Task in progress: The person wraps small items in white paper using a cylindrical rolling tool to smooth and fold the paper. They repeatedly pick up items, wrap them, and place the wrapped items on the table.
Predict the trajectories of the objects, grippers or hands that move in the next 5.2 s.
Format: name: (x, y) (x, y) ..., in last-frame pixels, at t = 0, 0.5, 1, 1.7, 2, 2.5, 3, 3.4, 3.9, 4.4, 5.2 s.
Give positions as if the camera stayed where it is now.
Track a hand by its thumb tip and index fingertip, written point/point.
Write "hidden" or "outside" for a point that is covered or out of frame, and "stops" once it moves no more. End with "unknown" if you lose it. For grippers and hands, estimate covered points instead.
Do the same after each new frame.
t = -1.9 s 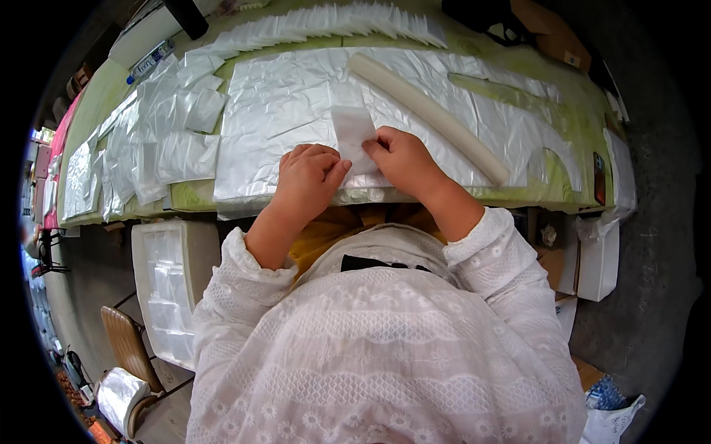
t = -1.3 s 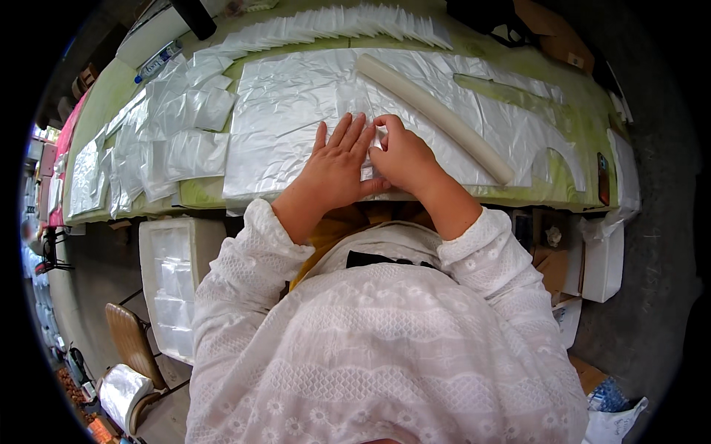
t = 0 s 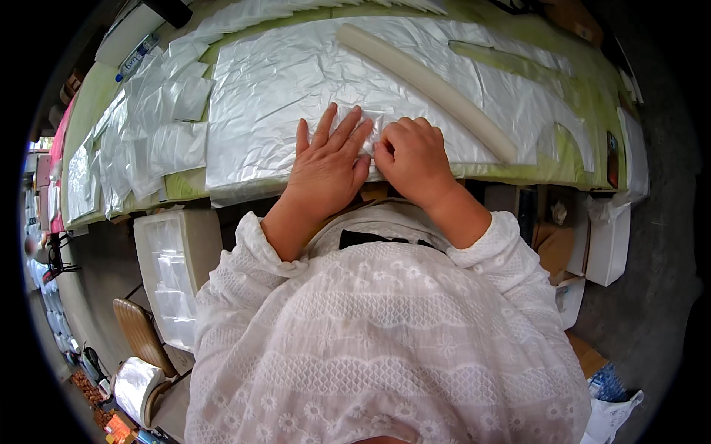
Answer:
cream cylindrical rolling tube: (433, 85) (433, 85) (433, 85) (432, 101) (453, 106) (455, 102) (455, 102) (455, 102) (455, 102) (455, 102) (446, 101)
thin white plastic bag: (364, 142) (345, 167) (169, 119) hidden hidden hidden hidden hidden hidden hidden hidden
thin white plastic bag: (389, 98) (389, 98) (389, 98) (389, 98) (389, 98) (501, 111) (538, 119) (523, 108) (518, 106) (533, 114) (404, 101)
left hand: (362, 158)/(363, 120) (341, 216)/(326, 182) (167, 131)/(161, 108) (215, 97)/(219, 75) (414, 145)/(437, 118) (492, 185)/(515, 166) (484, 165)/(500, 138) (484, 167)/(499, 141) (483, 166)/(501, 141) (527, 147)/(522, 122) (365, 81)/(361, 61)
right hand: (380, 145)/(386, 142) (359, 173)/(354, 145) (383, 191)/(378, 180) (464, 181)/(481, 148) (456, 180)/(476, 150) (538, 144)/(545, 144) (580, 165)/(585, 156) (547, 128)/(556, 115) (556, 119)/(574, 114) (546, 126)/(553, 122) (439, 200)/(441, 184)

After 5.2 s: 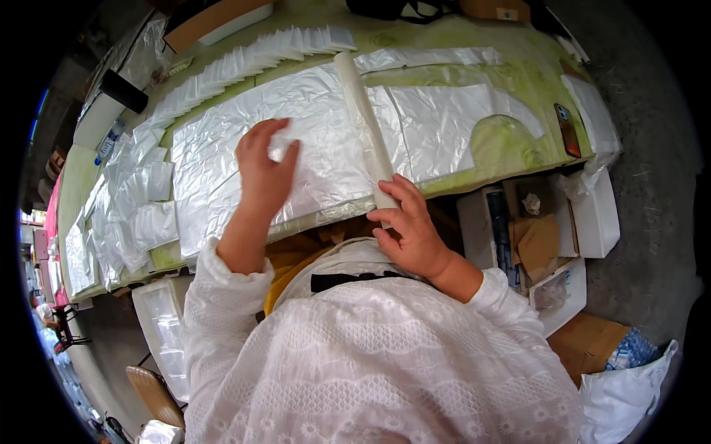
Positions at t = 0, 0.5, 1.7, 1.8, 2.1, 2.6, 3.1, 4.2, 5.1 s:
cream cylindrical rolling tube: (368, 135) (368, 134) (311, 163) (306, 164) (303, 164) (301, 163) (304, 160) (297, 163) (262, 174)
thin white plastic bag: (322, 150) (312, 143) (284, 149) (282, 148) (277, 147) (275, 146) (272, 149) (268, 148) (250, 157)
left hand: (287, 141)/(280, 123) (361, 165)/(351, 133) (315, 179)/(315, 151) (308, 184)/(305, 153) (302, 188)/(298, 156) (301, 187)/(304, 162) (303, 179)/(298, 148) (304, 187)/(298, 164) (242, 178)/(243, 167)
right hand: (380, 230)/(374, 216) (380, 219)/(374, 192) (325, 138)/(316, 111) (325, 111)/(326, 83) (456, 58)/(480, 49) (342, 104)/(356, 71) (312, 158)/(306, 139) (315, 98)/(330, 70) (272, 237)/(267, 231)

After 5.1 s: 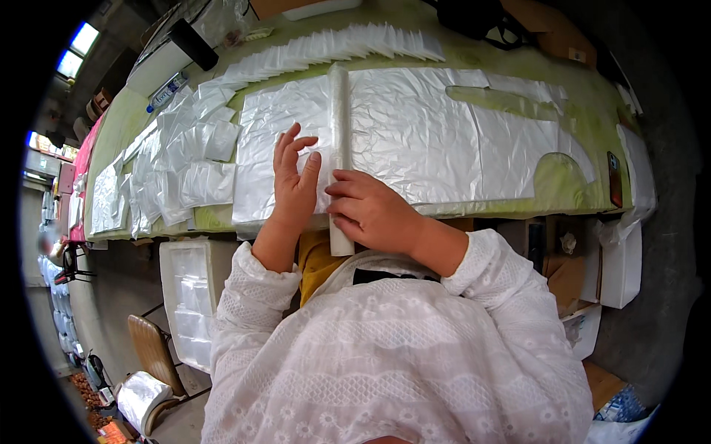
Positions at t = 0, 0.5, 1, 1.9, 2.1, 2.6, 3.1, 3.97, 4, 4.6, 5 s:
cream cylindrical rolling tube: (340, 158) (267, 164) (239, 168) (384, 160) (401, 171) (423, 150) (411, 113) (425, 119) stops
thin white plastic bag: (324, 139) (268, 140) (239, 147) (333, 97) (347, 91) (343, 167) (337, 172) (350, 164) (351, 164) (350, 172) (365, 206)
left hand: (318, 157)/(320, 147) (284, 170)/(269, 136) (249, 155)/(224, 125) (354, 92)/(314, 68) (360, 89)/(331, 74) (349, 142)/(344, 125) (346, 244)/(349, 238) (345, 213)/(337, 170) (345, 207)/(335, 166) (374, 205)/(360, 152) (356, 237)/(369, 196)
right hand: (339, 222)/(335, 215) (370, 259)/(365, 255) (390, 255)/(383, 247) (443, 272)/(438, 241) (444, 274)/(445, 246) (470, 225)/(474, 187) (455, 156)/(454, 124) (363, 182)/(368, 183) (362, 179)/(368, 181) (364, 170)/(372, 153) (390, 212)/(375, 196)

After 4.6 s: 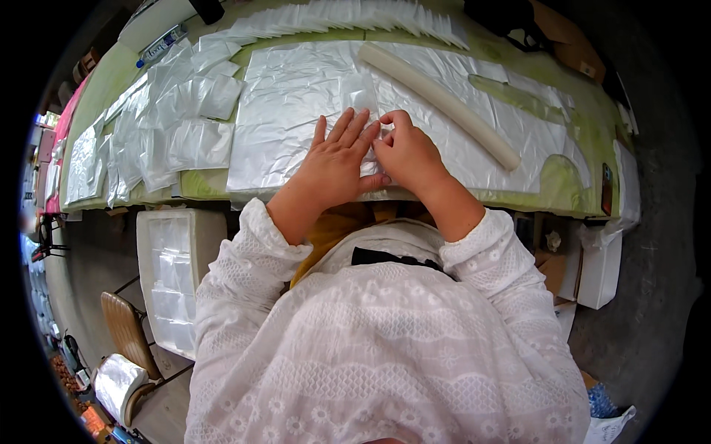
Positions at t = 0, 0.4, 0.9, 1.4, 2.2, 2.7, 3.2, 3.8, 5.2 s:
cream cylindrical rolling tube: (444, 101) (444, 101) (444, 101) (444, 101) (444, 101) (443, 103) (435, 117) (461, 154) (482, 159)
thin white plastic bag: (362, 144) (377, 181) (372, 146) (375, 149) (186, 102) (181, 93) hidden hidden hidden
thin white plastic bag: (409, 111) (409, 111) (409, 111) (409, 111) (409, 111) (409, 111) (409, 111) (409, 111) (481, 143)
left hand: (384, 181)/(376, 125) (361, 213)/(381, 171) (358, 156)/(347, 156) (373, 182)/(372, 142) (178, 117)/(174, 88) (173, 105)/(181, 94) (415, 119)/(412, 84) (473, 171)/(482, 142) (514, 159)/(505, 158)
right hand: (378, 144)/(385, 128) (405, 190)/(392, 172) (387, 157)/(396, 158) (387, 152)/(384, 126) (403, 207)/(397, 195) (499, 173)/(504, 152) (471, 170)/(483, 145) (511, 197)/(522, 182) (526, 207)/(532, 199)

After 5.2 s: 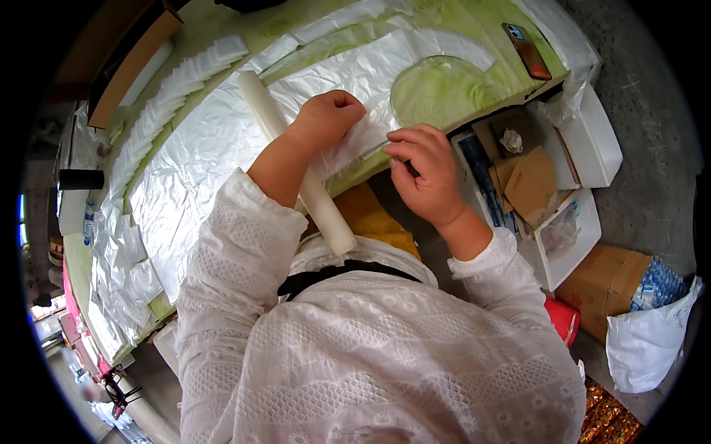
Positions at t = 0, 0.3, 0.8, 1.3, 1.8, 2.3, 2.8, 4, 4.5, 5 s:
cream cylindrical rolling tube: (294, 162) (294, 162) (294, 162) (294, 162) (283, 161) (241, 200) (230, 195) (215, 209) (190, 231) (160, 255)
thin white plastic bag: (311, 128) (300, 119) (295, 115) (252, 161) (218, 182) (191, 200) (179, 203) (181, 204) (176, 212) (152, 232)
left hand: (361, 111)/(357, 114) (360, 105)/(352, 107) (259, 81)/(248, 72) (238, 171)/(228, 141) (292, 171)/(274, 138) (261, 197)/(253, 176) (253, 208)/(244, 183) (212, 206)/(220, 189) (201, 238)/(199, 231) (173, 259)/(146, 244)
right hand: (397, 158)/(390, 149) (378, 83)/(371, 57) (399, 61)/(415, 30) (355, 102)/(339, 83) (317, 199)/(302, 173) (284, 175)/(269, 151) (335, 26)/(365, 3) (230, 240)/(215, 237) (236, 293)/(226, 297) (297, 259)/(288, 258)

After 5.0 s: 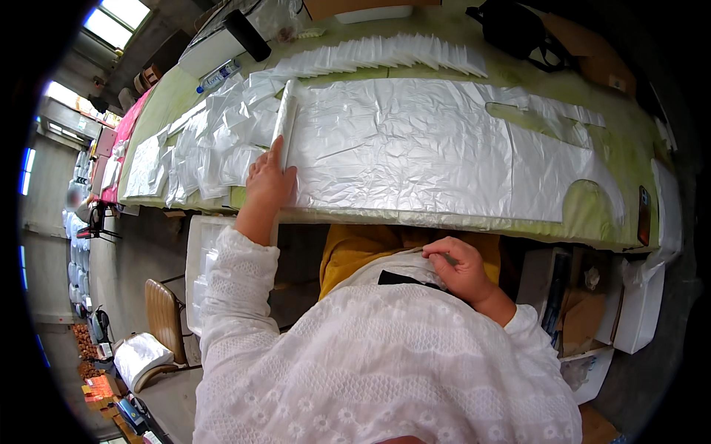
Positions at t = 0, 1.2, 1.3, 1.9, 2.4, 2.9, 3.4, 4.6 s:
cream cylindrical rolling tube: (279, 159) (475, 245) (485, 230) (451, 129) (461, 134) stops
thin white plastic bag: (282, 135) (357, 110) (376, 136) (377, 175) (390, 200) (395, 162) (392, 178) (400, 183)
left hand: (291, 173)/(275, 139) (369, 115)/(363, 98) (379, 141)/(385, 128) (374, 228)/(381, 221) (340, 260)/(358, 238) (385, 194)/(375, 158) (408, 216)/(403, 163) (393, 194)/(388, 165)
right hand: (431, 259)/(426, 253) (508, 332)/(505, 300) (512, 325)/(515, 290) (488, 183)/(495, 153) (407, 222)/(390, 200) (405, 176)/(410, 180) (407, 185)/(413, 167) (416, 189)/(419, 176)

